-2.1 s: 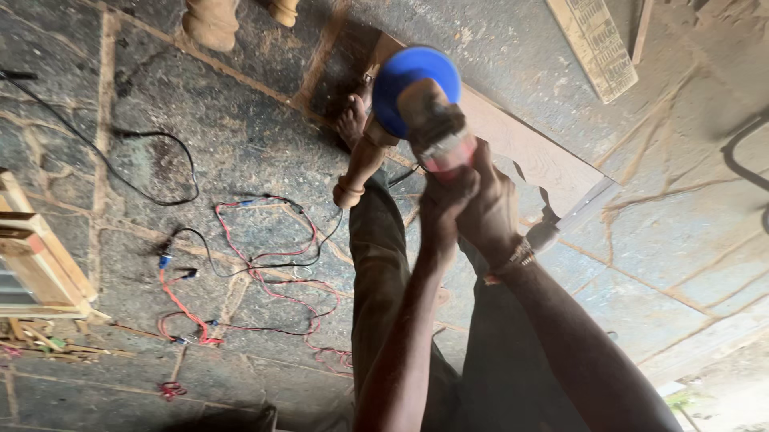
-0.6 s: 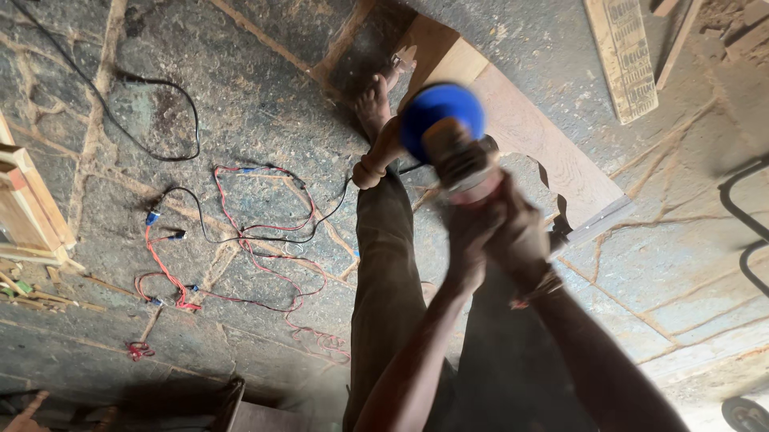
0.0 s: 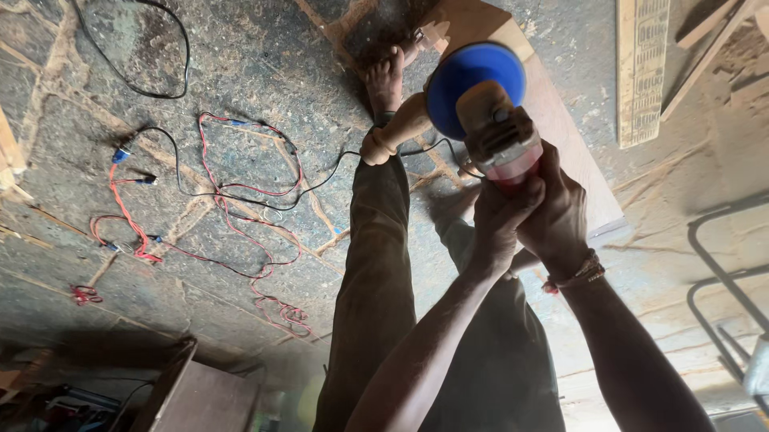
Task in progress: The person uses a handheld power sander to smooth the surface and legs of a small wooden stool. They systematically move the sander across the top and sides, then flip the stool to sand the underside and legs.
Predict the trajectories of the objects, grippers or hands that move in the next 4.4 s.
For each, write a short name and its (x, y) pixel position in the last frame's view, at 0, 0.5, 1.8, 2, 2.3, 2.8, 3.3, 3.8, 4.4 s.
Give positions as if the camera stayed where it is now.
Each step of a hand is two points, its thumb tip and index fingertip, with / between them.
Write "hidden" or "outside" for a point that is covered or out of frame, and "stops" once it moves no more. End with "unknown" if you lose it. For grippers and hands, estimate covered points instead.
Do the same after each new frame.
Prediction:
red power sander with blue disc: (497, 134) (490, 146) (573, 189) (507, 154) (551, 199) (532, 186) (593, 249) (556, 242) (579, 225)
left hand: (534, 188)/(529, 158) (531, 203)/(522, 170) (573, 247)/(561, 227) (528, 215)/(519, 192) (562, 249)/(549, 234) (537, 246)/(525, 226) (598, 292)/(584, 248) (542, 277)/(518, 257) (555, 263)/(541, 245)
right hand: (509, 177)/(532, 154) (503, 193)/(528, 160) (550, 234)/(569, 219) (499, 206)/(533, 179) (523, 235)/(536, 231) (503, 233)/(520, 221) (554, 252)/(574, 258) (540, 254)/(546, 259) (560, 251)/(576, 250)

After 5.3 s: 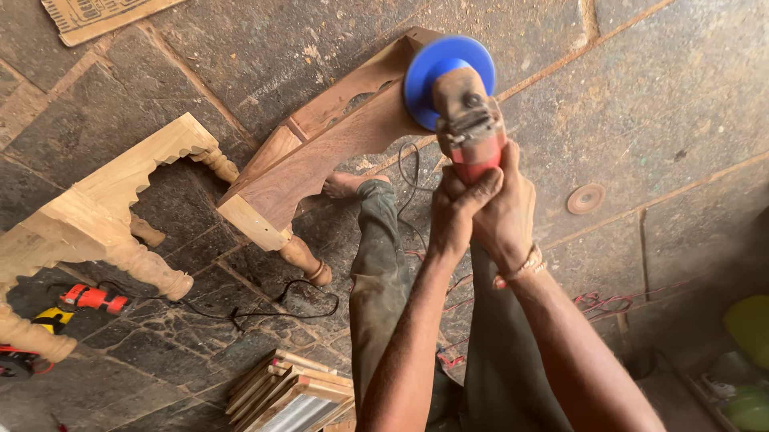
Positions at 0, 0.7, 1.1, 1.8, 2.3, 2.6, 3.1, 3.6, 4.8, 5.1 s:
red power sander with blue disc: (469, 122) (457, 169) (440, 141) (457, 147) (500, 148) (478, 143) (495, 132) (406, 187) (403, 202) (462, 137)
left hand: (496, 177)/(485, 162) (478, 220)/(470, 196) (473, 194)/(465, 171) (488, 204)/(483, 174) (530, 198)/(528, 180) (510, 196)/(503, 175) (521, 189)/(519, 175) (435, 235)/(427, 205) (425, 250)/(421, 216) (485, 195)/(482, 184)
right hand: (459, 174)/(500, 149) (442, 217)/(475, 191) (451, 189)/(474, 156) (468, 194)/(486, 163) (496, 194)/(526, 175) (480, 190)/(501, 160) (477, 190)/(518, 149) (407, 232)/(435, 196) (404, 242)/(435, 204) (458, 194)/(492, 159)

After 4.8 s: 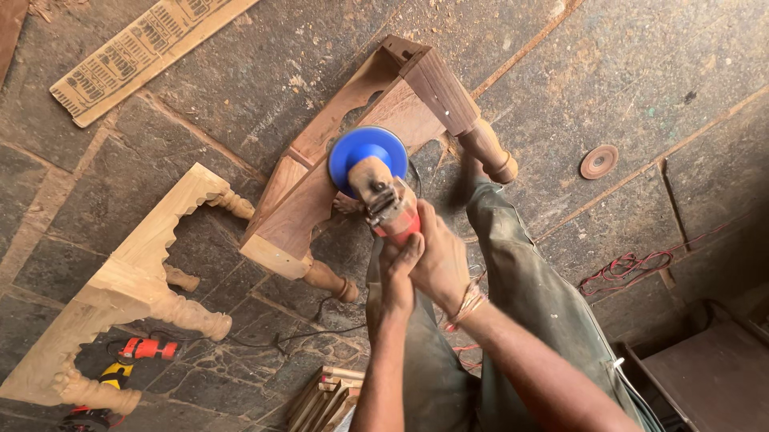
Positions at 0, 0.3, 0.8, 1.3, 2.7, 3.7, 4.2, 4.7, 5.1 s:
red power sander with blue disc: (386, 200) (429, 128) (446, 124) (324, 245) (324, 238) (262, 227) (258, 226) (252, 235) (276, 209)
left hand: (415, 241)/(408, 211) (462, 178)/(460, 169) (471, 177)/(463, 160) (358, 272)/(360, 253) (352, 268)/(360, 247) (289, 262)/(309, 225) (286, 252)/(304, 216) (277, 259)/(286, 221) (303, 237)/(322, 209)
right hand: (395, 238)/(416, 196) (437, 182)/(461, 143) (428, 177)/(472, 134) (349, 272)/(353, 242) (352, 270)/(351, 242) (285, 258)/(292, 224) (274, 255)/(280, 224) (276, 259)/(267, 225) (299, 239)/(301, 207)

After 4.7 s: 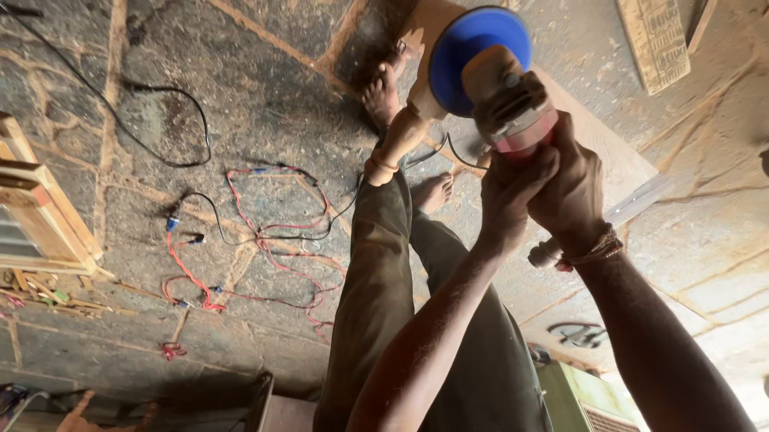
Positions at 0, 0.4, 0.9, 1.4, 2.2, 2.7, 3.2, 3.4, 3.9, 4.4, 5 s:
red power sander with blue disc: (508, 102) (545, 123) (494, 146) (550, 127) (526, 129) (570, 133) (541, 131) (603, 169) (651, 254) (603, 247) (614, 223)
left hand: (546, 167)/(537, 140) (571, 184)/(558, 173) (541, 199)/(538, 173) (579, 201)/(569, 167) (561, 197)/(551, 163) (585, 199)/(579, 191) (569, 192)/(555, 180) (623, 229)/(598, 223) (475, 104)/(423, 57) (413, 191)/(398, 177) (405, 249)/(392, 237)
right hand: (507, 152)/(543, 127) (531, 166)/(561, 154) (516, 185)/(535, 156) (554, 179)/(580, 161) (535, 176)/(557, 158) (542, 183)/(581, 171) (529, 179)/(559, 170) (565, 220)/(585, 216) (612, 265)/(646, 259) (571, 272)/(595, 266) (587, 246)/(609, 238)

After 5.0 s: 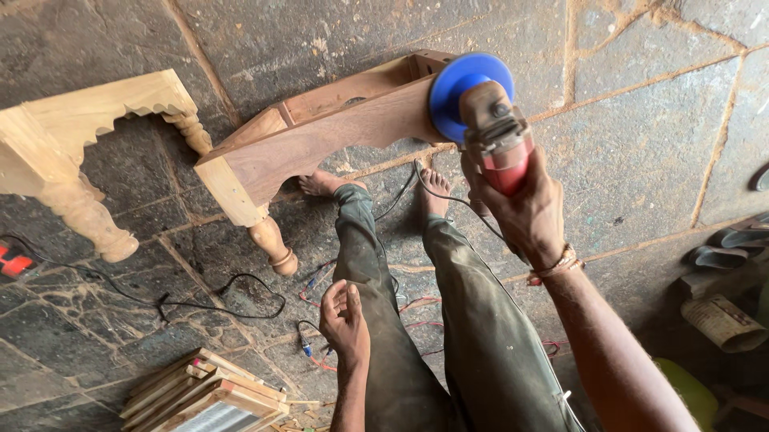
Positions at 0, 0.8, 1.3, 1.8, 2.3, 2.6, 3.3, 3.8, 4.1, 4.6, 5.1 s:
red power sander with blue disc: (494, 132) (517, 109) (612, 189) (665, 212) (670, 217) (677, 238) (654, 280) (639, 208) (531, 178) (336, 174) (346, 114)
reddish-brown wooden stool frame: (348, 132) (348, 132) (348, 132) (348, 132) (322, 98) (358, 78) (408, 64) (387, 87) (401, 86) stops
left hand: (353, 288)/(346, 282) (373, 284)/(357, 277) (404, 230)/(385, 218) (424, 88)/(357, 53) (476, 126)/(449, 117) (397, 197)/(379, 190) (313, 178)/(307, 174) (308, 193)/(290, 193) (449, 259)/(440, 236) (372, 190)/(384, 163) (381, 142)/(391, 118)
right hand: (479, 180)/(512, 146) (501, 162)/(540, 117) (578, 224)/(616, 201) (626, 234)/(656, 222) (630, 237)/(658, 225) (645, 257)/(661, 249) (623, 290)/(634, 273) (588, 249)/(623, 231) (501, 227)/(539, 209) (375, 183)/(361, 144) (380, 133)/(387, 101)

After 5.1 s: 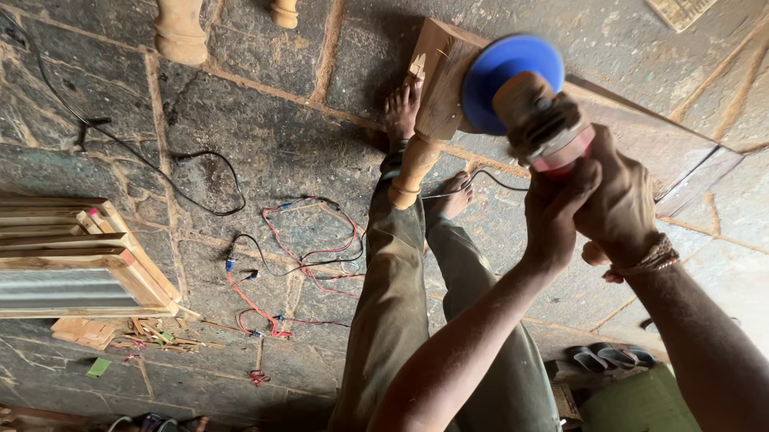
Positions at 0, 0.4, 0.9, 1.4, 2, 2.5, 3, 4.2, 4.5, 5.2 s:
red power sander with blue disc: (541, 122) (515, 116) (473, 175) (551, 115) (486, 114) (467, 184) (506, 136) (593, 169) (527, 158) (489, 157)
left hand: (589, 176)/(579, 154) (550, 175)/(542, 159) (516, 221)/(508, 200) (580, 175)/(565, 153) (519, 176)/(511, 156) (501, 230)/(493, 208) (537, 195)/(527, 174) (601, 235)/(569, 225) (545, 223)/(533, 212) (516, 212)/(517, 207)
right hand: (562, 160)/(584, 137) (517, 172)/(551, 144) (485, 215)/(511, 184) (547, 163)/(579, 152) (492, 163)/(521, 140) (470, 224)/(500, 193) (504, 181)/(536, 170) (584, 217)/(588, 198) (519, 220)/(531, 200) (499, 199)/(520, 175)

